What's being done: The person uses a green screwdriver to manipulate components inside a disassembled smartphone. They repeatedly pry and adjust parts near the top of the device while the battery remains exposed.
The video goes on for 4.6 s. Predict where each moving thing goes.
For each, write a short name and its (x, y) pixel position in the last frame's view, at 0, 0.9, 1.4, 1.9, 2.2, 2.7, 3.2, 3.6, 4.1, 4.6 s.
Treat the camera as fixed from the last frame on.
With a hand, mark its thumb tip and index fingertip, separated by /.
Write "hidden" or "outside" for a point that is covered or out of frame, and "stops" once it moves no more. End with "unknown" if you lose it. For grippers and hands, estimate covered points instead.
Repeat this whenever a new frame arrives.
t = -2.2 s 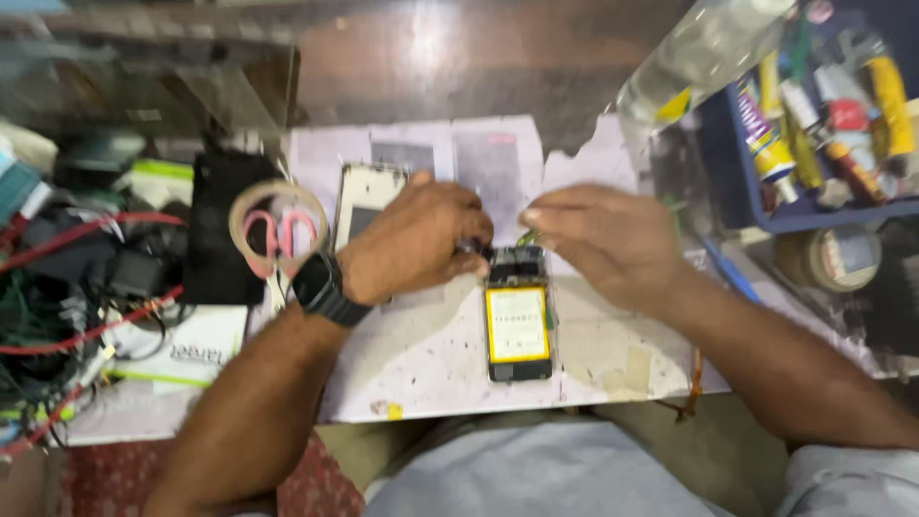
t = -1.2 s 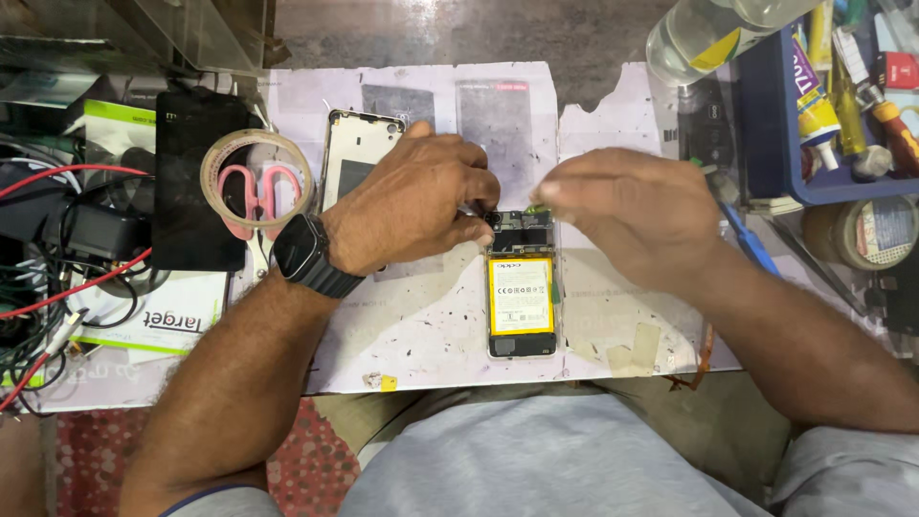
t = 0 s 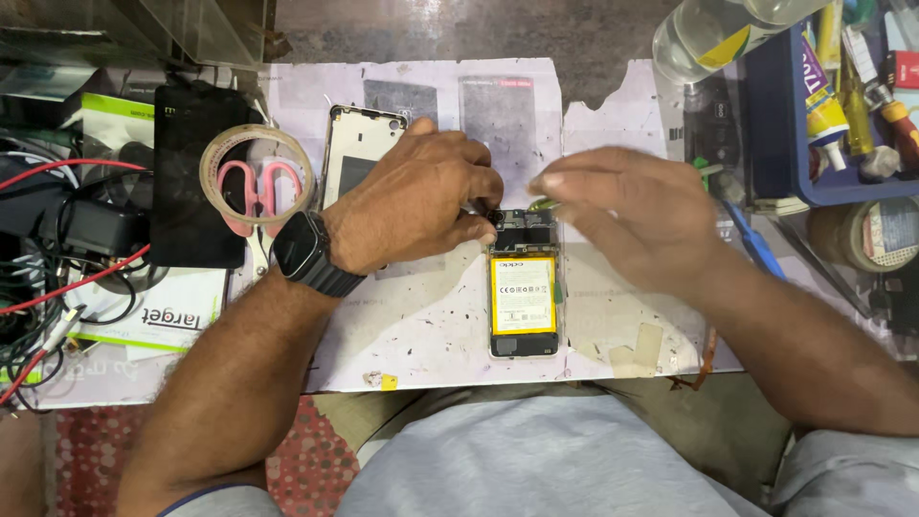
green screwdriver: (547, 203) (542, 209) (542, 209) (562, 193) (563, 203) (601, 179) (552, 206) (533, 202) (538, 202) (561, 186)
left hand: (489, 239)/(486, 211) (488, 240)/(484, 212) (488, 240)/(483, 214) (489, 241)/(481, 213) (500, 240)/(499, 210) (382, 177)/(380, 185) (452, 222)/(457, 196) (472, 247)/(464, 216) (471, 249)/(445, 211) (477, 249)/(446, 217)
right hand: (558, 211)/(551, 188) (553, 209)/(549, 183) (561, 206)/(551, 183) (568, 193)/(570, 165) (569, 204)/(574, 173) (624, 176)/(647, 133) (556, 215)/(577, 171) (521, 211)/(533, 188) (550, 210)/(572, 172) (577, 188)/(614, 150)

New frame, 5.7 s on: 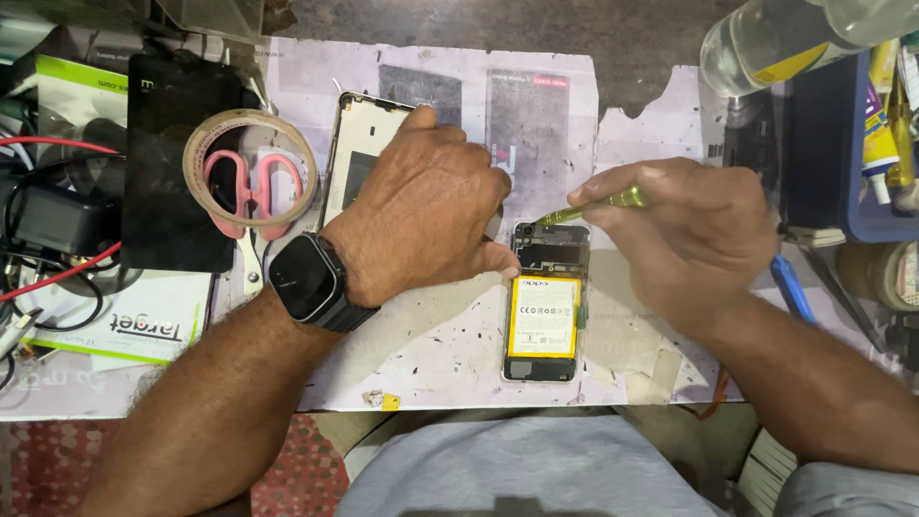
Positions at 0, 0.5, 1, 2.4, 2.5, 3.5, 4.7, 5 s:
green screwdriver: (592, 207) (588, 209) (581, 214) (590, 211) (586, 213) (561, 217) (555, 226) (546, 226)
right hand: (602, 212)/(652, 178) (590, 214)/(627, 175) (575, 218)/(592, 177) (603, 216)/(646, 180) (595, 221)/(634, 186) (572, 224)/(585, 200) (572, 232)/(565, 211) (568, 237)/(561, 215)

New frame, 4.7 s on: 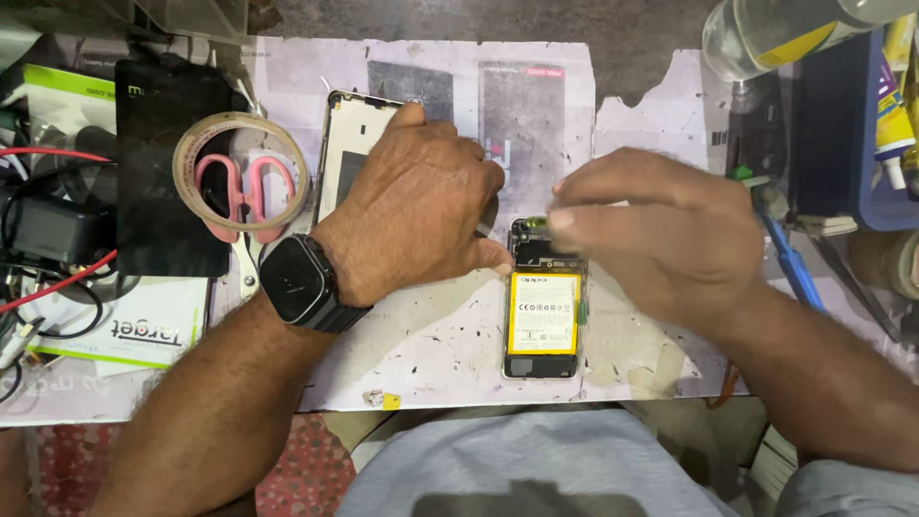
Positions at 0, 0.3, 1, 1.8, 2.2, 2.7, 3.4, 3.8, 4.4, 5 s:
green screwdriver: (543, 223) (533, 223) (536, 226) (544, 225) (538, 226) (540, 224) (552, 190) (553, 197) (549, 186) (566, 186)
left hand: (500, 270)/(472, 209) (500, 270)/(472, 209) (500, 273)/(471, 213) (498, 270)/(473, 207) (498, 272)/(472, 208) (502, 267)/(471, 209) (504, 246)/(473, 176) (504, 242)/(477, 172) (495, 233)/(477, 169) (468, 162)/(485, 141)
right hand: (561, 228)/(551, 208) (557, 233)/(547, 212) (560, 235)/(547, 215) (563, 226)/(550, 210) (568, 231)/(555, 213) (567, 235)/(555, 215) (580, 195)/(559, 177) (579, 200)/(560, 184) (579, 190)/(572, 167) (590, 182)/(587, 158)

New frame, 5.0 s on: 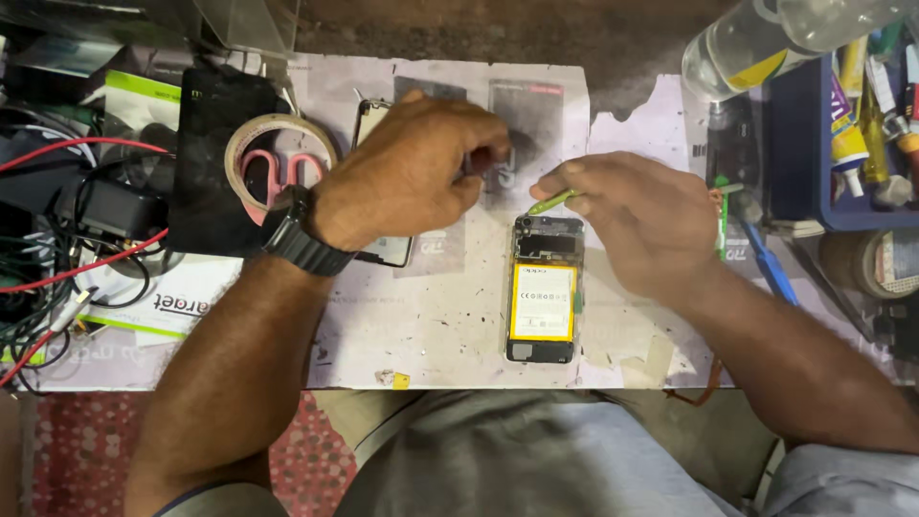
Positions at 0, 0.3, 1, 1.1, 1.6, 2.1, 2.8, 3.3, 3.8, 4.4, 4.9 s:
green screwdriver: (556, 200) (566, 192) (597, 166) (595, 169) (571, 214) (558, 213) (544, 228) (538, 224) (533, 229) stops
left hand: (474, 186)/(488, 168) (497, 219)/(505, 198) (352, 187)/(348, 184) (361, 188)/(358, 183) (495, 251)/(491, 215) (502, 253)/(500, 220) (500, 253)/(493, 221) (503, 256)/(485, 220) (507, 251)/(514, 221) (506, 246)/(520, 217) (506, 247)/(519, 215)
right hand: (576, 198)/(571, 175) (585, 187)/(588, 159) (626, 165)/(646, 124) (620, 167)/(639, 122) (577, 225)/(602, 182) (563, 230)/(582, 187) (545, 247)/(571, 213) (546, 228)/(561, 201) (547, 238)/(545, 217) (549, 234)/(537, 219) (555, 236)/(541, 216)

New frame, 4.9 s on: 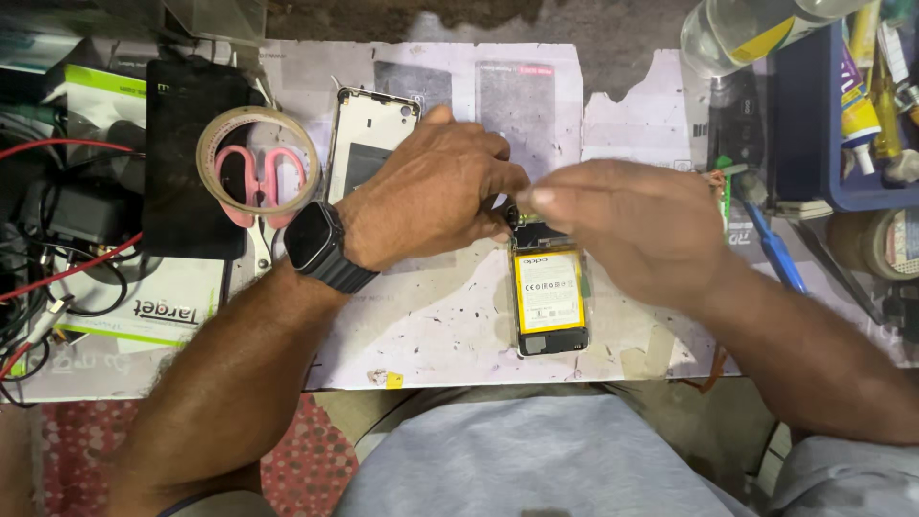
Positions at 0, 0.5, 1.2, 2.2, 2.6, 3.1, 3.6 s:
green screwdriver: (530, 217) (526, 216) (526, 218) (539, 204) (529, 219) (546, 203) (589, 173)
left hand: (503, 232)/(516, 199) (501, 233)/(516, 202) (501, 232)/(515, 200) (499, 234)/(519, 202) (489, 211)/(498, 197) (485, 210)/(499, 201) (493, 198)/(503, 180)
right hand: (554, 223)/(539, 203) (548, 218)/(534, 197) (549, 216)/(537, 197) (552, 212)/(547, 178) (549, 227)/(539, 196) (567, 200)/(552, 171) (600, 174)/(579, 143)

